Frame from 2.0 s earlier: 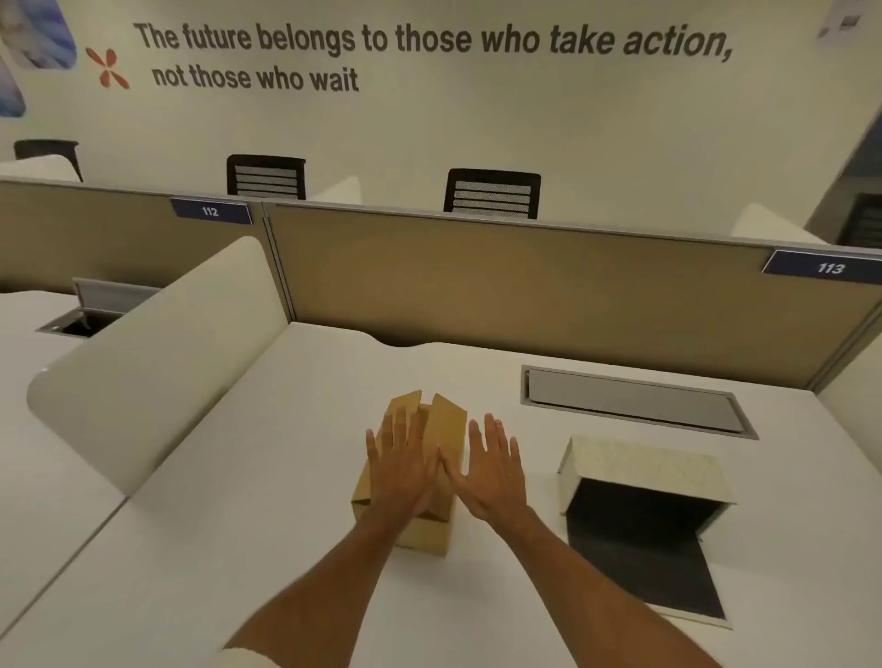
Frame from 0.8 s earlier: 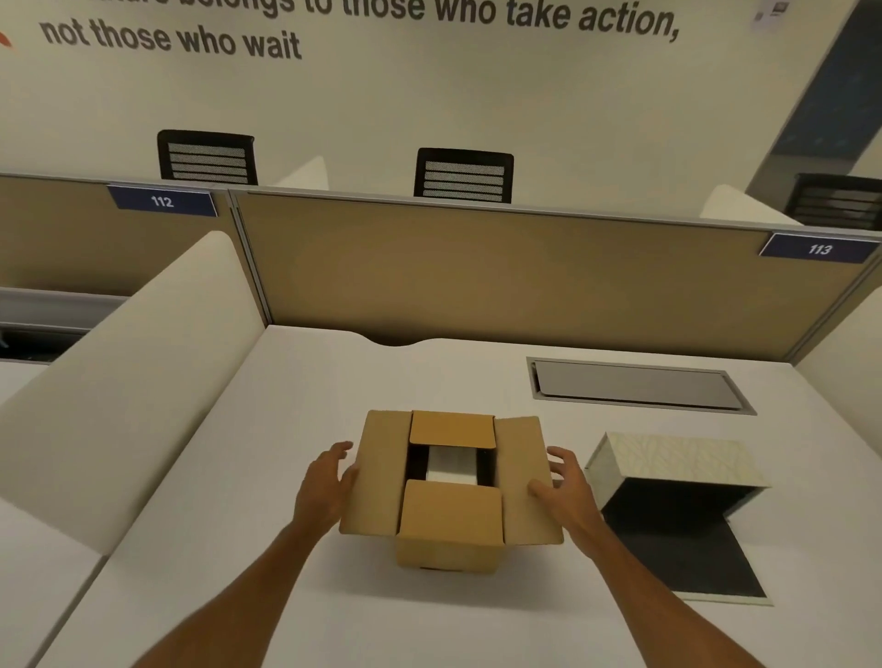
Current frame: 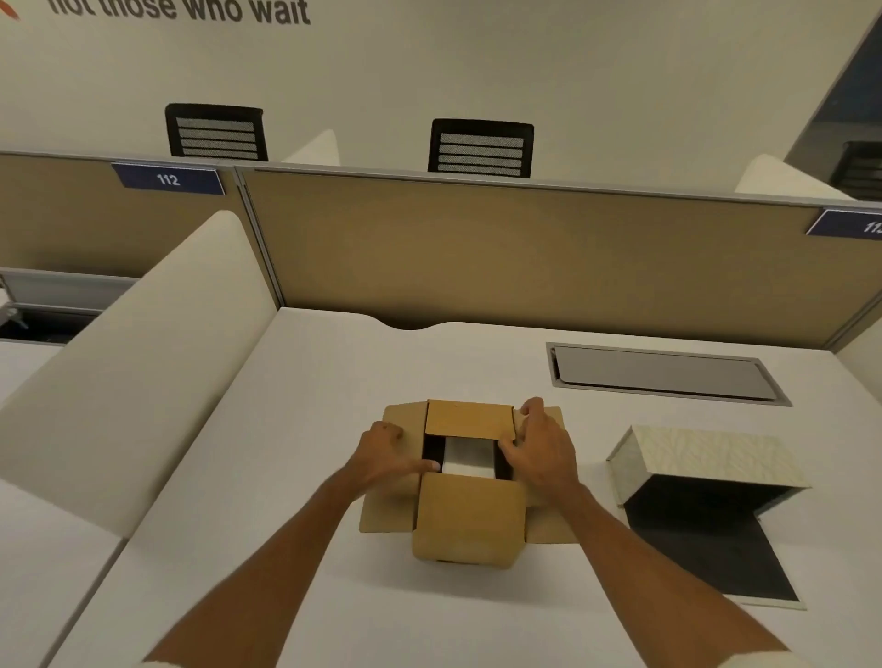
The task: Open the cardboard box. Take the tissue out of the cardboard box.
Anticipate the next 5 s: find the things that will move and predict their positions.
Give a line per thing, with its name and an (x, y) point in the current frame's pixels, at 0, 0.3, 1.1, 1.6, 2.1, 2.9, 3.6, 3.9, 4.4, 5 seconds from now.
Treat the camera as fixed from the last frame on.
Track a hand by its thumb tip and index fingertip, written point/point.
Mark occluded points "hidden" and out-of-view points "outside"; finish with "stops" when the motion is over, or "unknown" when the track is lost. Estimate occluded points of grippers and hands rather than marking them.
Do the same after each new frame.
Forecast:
stack of white tissues: (469, 463) (469, 463) (469, 463) (467, 477) (461, 479) (450, 475) (484, 433) (609, 417) outside outside
left hand: (439, 463)/(400, 427) (441, 528)/(409, 439) (448, 553)/(410, 439) (440, 478)/(408, 435) (432, 481)/(407, 440) (426, 483)/(405, 443) (413, 439)/(413, 438) (493, 398)/(529, 417) (714, 458)/(699, 463) (742, 530)/(712, 506)
right hand: (501, 433)/(520, 415) (531, 395)/(533, 403) (487, 404)/(494, 393) (452, 474)/(488, 479) (441, 482)/(480, 477) (423, 475)/(484, 467) (464, 415)/(516, 402) (565, 394)/(596, 391) (749, 435)/(751, 441) (851, 487)/(836, 490)

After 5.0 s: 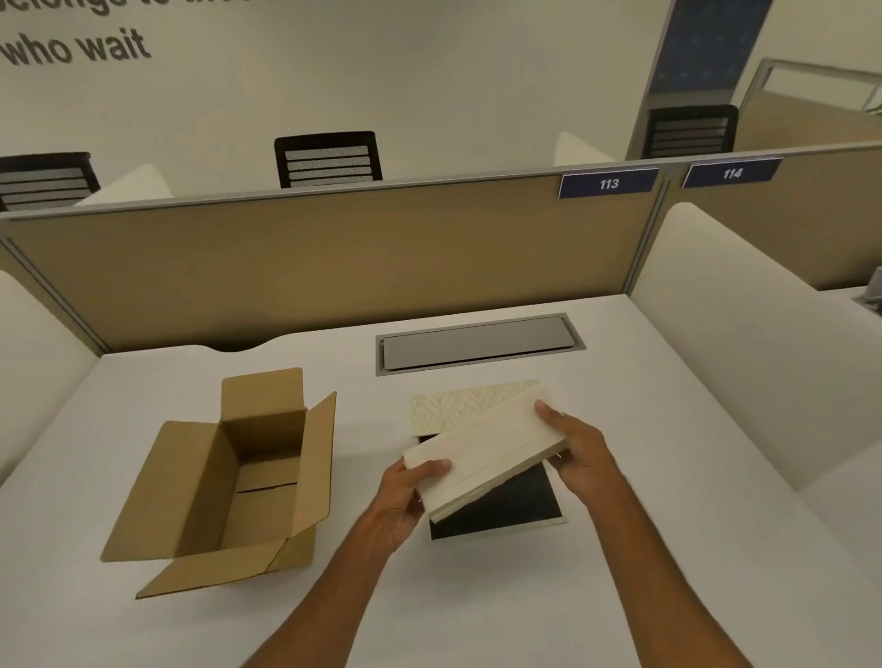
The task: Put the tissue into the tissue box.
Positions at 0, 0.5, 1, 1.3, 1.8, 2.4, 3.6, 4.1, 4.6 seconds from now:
stack of white tissues: (485, 452) (481, 491) (492, 483) (492, 483) (492, 481) (492, 480) (492, 481) (491, 482) (496, 490)
left hand: (454, 468)/(447, 453) (451, 489)/(443, 488) (465, 476)/(434, 485) (466, 478)/(432, 491) (463, 473)/(425, 489) (453, 472)/(413, 473) (462, 520)/(463, 456) (466, 522)/(461, 452) (459, 439)/(450, 435)
right hand: (535, 409)/(538, 414) (534, 473)/(540, 480) (536, 462)/(547, 471) (530, 460)/(544, 469) (535, 463)/(550, 469) (534, 451)/(553, 469) (538, 510)/(504, 449) (534, 516)/(500, 445) (512, 448)/(523, 443)

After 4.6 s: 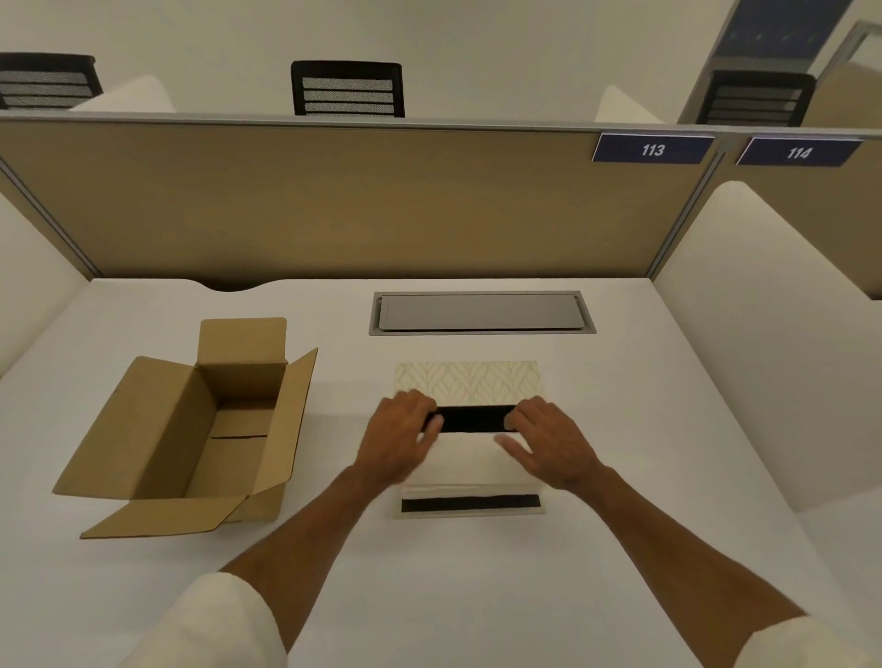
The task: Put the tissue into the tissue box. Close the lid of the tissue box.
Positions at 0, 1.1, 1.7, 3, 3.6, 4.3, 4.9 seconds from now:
cream patterned tissue box: (469, 421) (472, 431) (472, 439) (473, 449) (477, 446) (475, 436) (475, 434)
left hand: (441, 417)/(432, 409) (394, 394)/(390, 411) (413, 411)/(393, 427) (399, 442)/(419, 451) (401, 394)/(415, 422) (407, 378)/(400, 413) (404, 377)/(390, 408)
right hand: (496, 434)/(509, 428) (543, 407)/(553, 416) (540, 423)/(554, 434) (549, 450)/(545, 463) (514, 507)/(548, 473) (513, 497)/(535, 454) (513, 485)/(535, 443)

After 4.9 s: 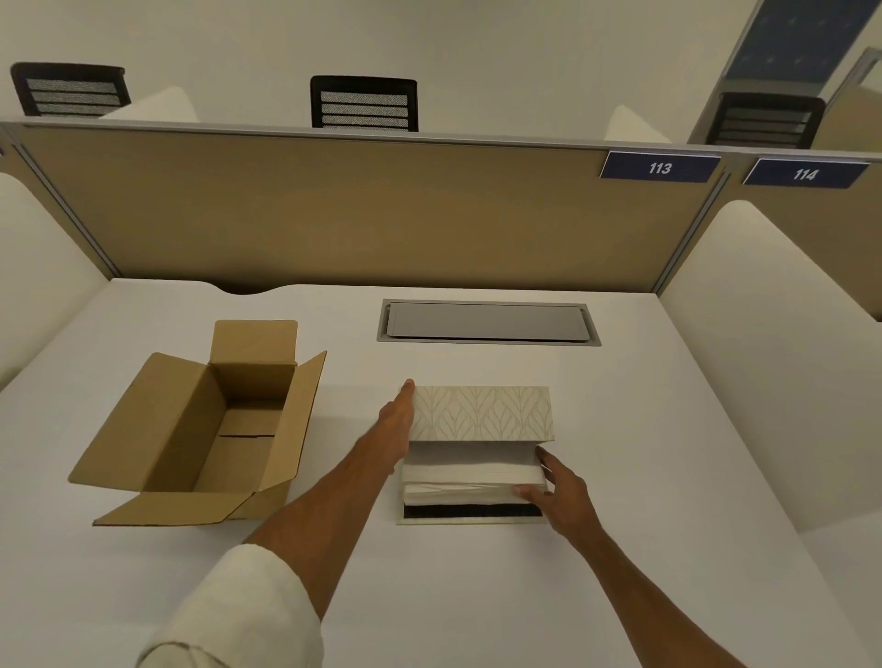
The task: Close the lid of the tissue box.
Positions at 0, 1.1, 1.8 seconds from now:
stack of white tissues: (473, 478) (478, 501) hidden
cream patterned tissue box: (478, 441) (481, 458) (476, 474)
left hand: (411, 381)/(395, 413) (414, 417)/(421, 457) (413, 482)/(409, 497)
right hand: (515, 493)/(538, 452) (556, 436)/(534, 459) (530, 483)/(541, 503)

